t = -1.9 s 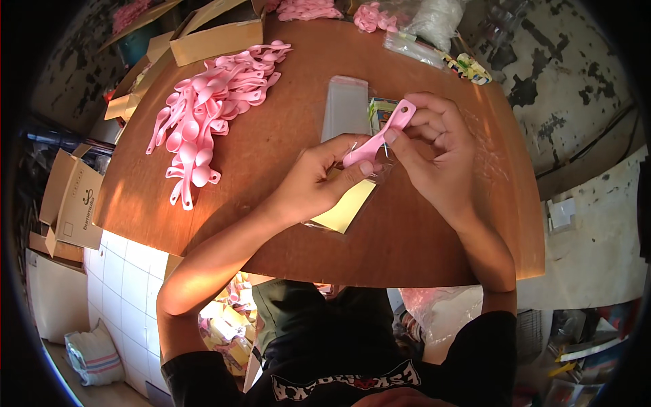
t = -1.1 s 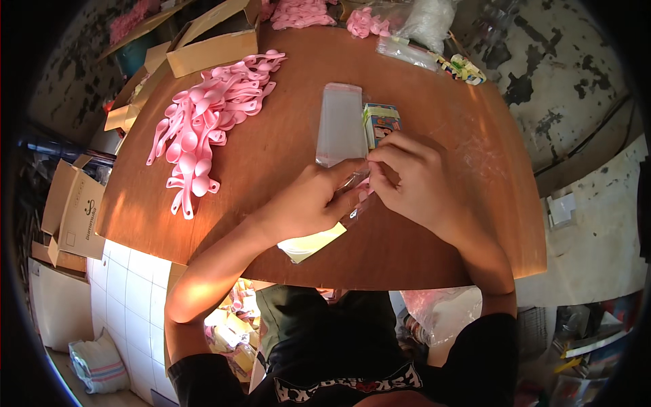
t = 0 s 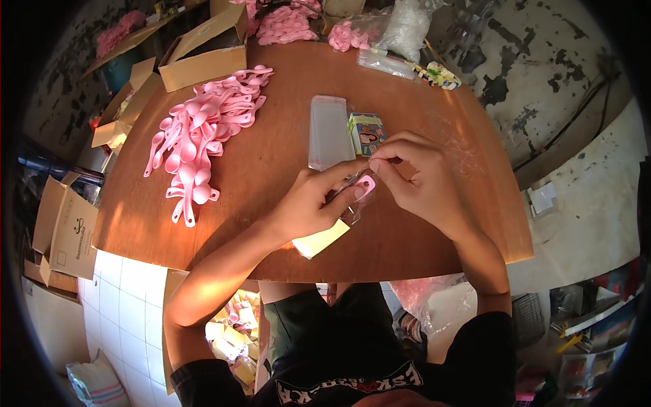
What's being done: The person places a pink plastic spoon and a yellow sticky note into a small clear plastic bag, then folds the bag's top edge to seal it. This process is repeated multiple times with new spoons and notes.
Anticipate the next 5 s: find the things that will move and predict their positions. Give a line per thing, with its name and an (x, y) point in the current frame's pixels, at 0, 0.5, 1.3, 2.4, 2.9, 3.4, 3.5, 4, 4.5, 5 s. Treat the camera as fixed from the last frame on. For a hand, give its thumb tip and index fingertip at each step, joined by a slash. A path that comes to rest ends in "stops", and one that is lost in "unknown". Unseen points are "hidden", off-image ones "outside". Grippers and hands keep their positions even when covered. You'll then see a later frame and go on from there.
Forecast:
pink plastic spoon: (359, 189) (340, 162) (443, 159) (373, 222) (363, 223) (360, 226) (360, 227) (360, 225) hidden hidden
yellow paper card: (321, 238) (327, 212) (411, 177) (376, 252) (363, 252) (361, 252) (360, 253) (361, 255) (255, 334) hidden
small clear plastic bag: (347, 212) (338, 185) (441, 160) (373, 235) (362, 231) (363, 240) (362, 242) (359, 241) (248, 332) hidden
left hand: (359, 190)/(368, 162) (342, 158)/(342, 128) (371, 187)/(348, 137) (381, 232)/(374, 207) (347, 212)/(349, 204) (336, 222)/(344, 213) (335, 222)/(345, 214) (350, 239)/(338, 210) (242, 333)/(219, 304) (295, 335)/(288, 315)
right hand: (378, 162)/(381, 156) (445, 131)/(441, 126) (456, 119)/(447, 111) (383, 204)/(372, 196) (377, 207)/(369, 198) (385, 216)/(376, 215) (387, 217)/(377, 216) (378, 234)/(374, 215) (372, 224)/(365, 210) (343, 198)/(343, 196)

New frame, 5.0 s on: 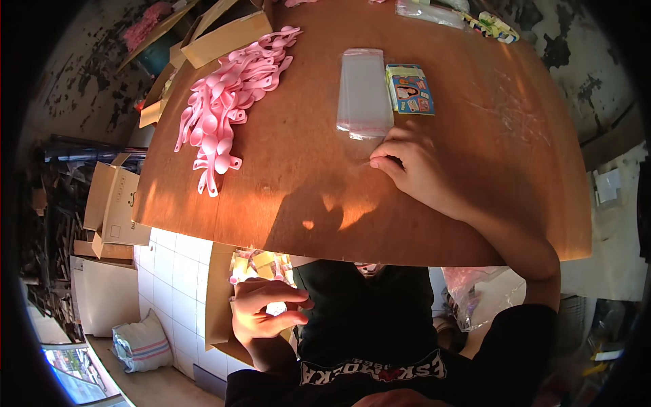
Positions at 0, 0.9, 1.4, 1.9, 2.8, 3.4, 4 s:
small clear plastic bag: (361, 151) (347, 189) (324, 190) (346, 216) (367, 210) (327, 194) (328, 200)
yellow paper card: (411, 93) (406, 91) (408, 87) (361, 139) (333, 203) (319, 236) (320, 237)
left hand: (303, 315)/(297, 294) (339, 196)/(329, 179) (315, 186)/(303, 158) (339, 201)/(334, 165) (376, 223)/(367, 178) (341, 208)/(328, 187) (338, 207)/(327, 183)
right hand: (373, 163)/(375, 161) (423, 113)/(421, 101) (447, 93)/(445, 85) (418, 112)/(410, 105) (384, 227)/(369, 216) (292, 79)/(274, 74) (275, 65)/(264, 60)

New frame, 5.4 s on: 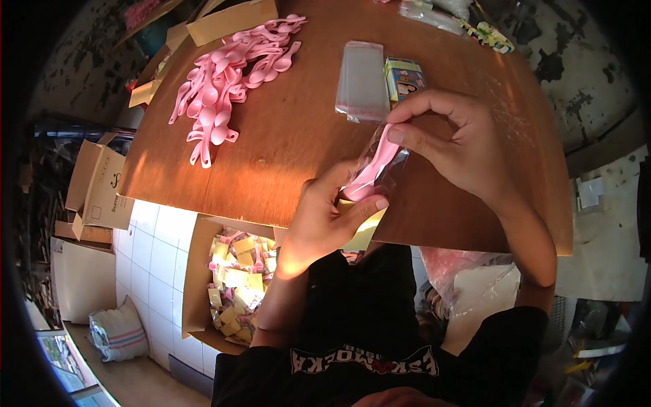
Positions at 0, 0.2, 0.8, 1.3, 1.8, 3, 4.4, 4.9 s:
small clear plastic bag: (372, 185) (378, 189) (428, 111) (395, 181) (396, 212) (399, 173) (374, 164) (368, 173)
yellow paper card: (361, 226) (369, 224) (414, 129) (375, 225) (371, 246) (389, 207) (371, 191) (364, 198)
pink plastic spoon: (374, 166) (383, 173) (437, 108) (385, 191) (391, 213) (391, 182) (375, 158) (368, 161)
left hand: (384, 202)/(375, 169) (393, 207)/(387, 171) (380, 191)/(344, 126) (382, 150)/(384, 127) (388, 175)/(395, 154) (380, 153)/(378, 142) (360, 149)/(360, 131) (346, 148)/(350, 134)
right hand: (399, 128)/(391, 113) (398, 134)/(397, 118) (448, 74)/(447, 43) (399, 118)/(398, 87) (415, 157)/(413, 146) (461, 135)/(455, 107) (400, 146)/(391, 139) (403, 151)/(394, 144)

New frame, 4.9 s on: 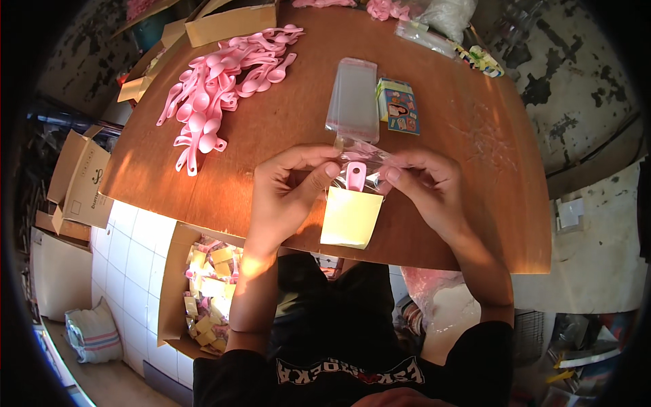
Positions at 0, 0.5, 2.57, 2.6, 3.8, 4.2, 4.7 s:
small clear plastic bag: hidden hidden hidden hidden (334, 130) (299, 156) (319, 157)
left hand: (335, 168)/(339, 153) (326, 177)/(342, 173) (316, 195)/(323, 181) (315, 184)/(324, 171) (327, 151)/(331, 143) (294, 150)/(291, 137) (308, 155)/(302, 129)
right hand: (390, 173)/(382, 166) (392, 187)/(377, 186) (350, 161)/(354, 134) (350, 161)/(355, 134) (361, 173)/(354, 156) (403, 129)/(402, 109) (405, 130)/(403, 108)

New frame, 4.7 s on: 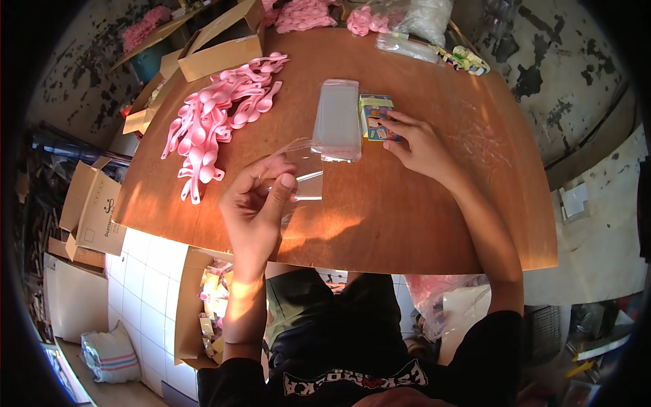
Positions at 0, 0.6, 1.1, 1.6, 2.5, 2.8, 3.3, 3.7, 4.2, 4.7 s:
small clear plastic bag: (299, 179) (307, 174) (308, 178) (329, 219) (339, 218) (355, 226) (335, 237) (322, 228) stops
yellow paper card: (379, 119) (377, 116) (377, 115) (371, 137) (344, 220) (351, 240) (331, 257) (319, 249) stops
pink plastic spoon: (269, 99) (269, 99) (269, 99) (269, 99) (269, 99) (269, 99) (269, 99) (269, 99) (269, 117) (257, 123)
left hand: (289, 178)/(282, 156) (296, 179)/(292, 157) (296, 176)/(291, 155) (326, 194)/(319, 169) (350, 198)/(348, 170) (365, 207)/(362, 176) (349, 239)/(337, 196) (332, 227)/(318, 191) stops
right hand: (389, 142)/(385, 122) (391, 132)/(389, 128) (392, 131)/(392, 127) (414, 123)/(411, 107) (367, 201)/(358, 188) (381, 223)/(370, 208) (357, 195)/(343, 188) (280, 112)/(274, 106) (283, 120)/(271, 114) (271, 121)/(269, 116)

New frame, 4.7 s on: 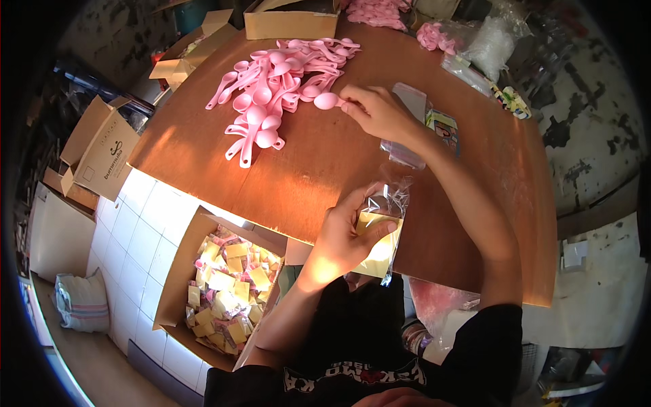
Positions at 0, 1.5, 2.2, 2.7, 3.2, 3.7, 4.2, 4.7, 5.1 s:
small clear plastic bag: (380, 228) (412, 233) (413, 234) (424, 251) (434, 257) (410, 223) (425, 217) (459, 221) (477, 186)
yellow paper card: (375, 245) (395, 261) (404, 263) (402, 261) (400, 260) (398, 258) (414, 253) (445, 251) (474, 200)
pink plastic spoon: (334, 102) (435, 200) (419, 231) (428, 245) (435, 259) (411, 232) (427, 226) (462, 222) (483, 187)
left hand: (395, 225)/(387, 187) (420, 230)/(420, 192) (407, 216)/(416, 192) (418, 245)/(426, 204) (410, 259)/(441, 226) (394, 221)/(393, 183) (400, 214)/(403, 187) (442, 210)/(449, 202) (438, 223)/(430, 163)
right hand: (351, 105)/(349, 98) (438, 193)/(446, 162) (440, 213)/(440, 204) (444, 215)/(447, 211) (462, 237)/(469, 232) (523, 175)/(522, 166) (522, 157)/(518, 146) (486, 208)/(476, 187) (496, 173)/(492, 169)

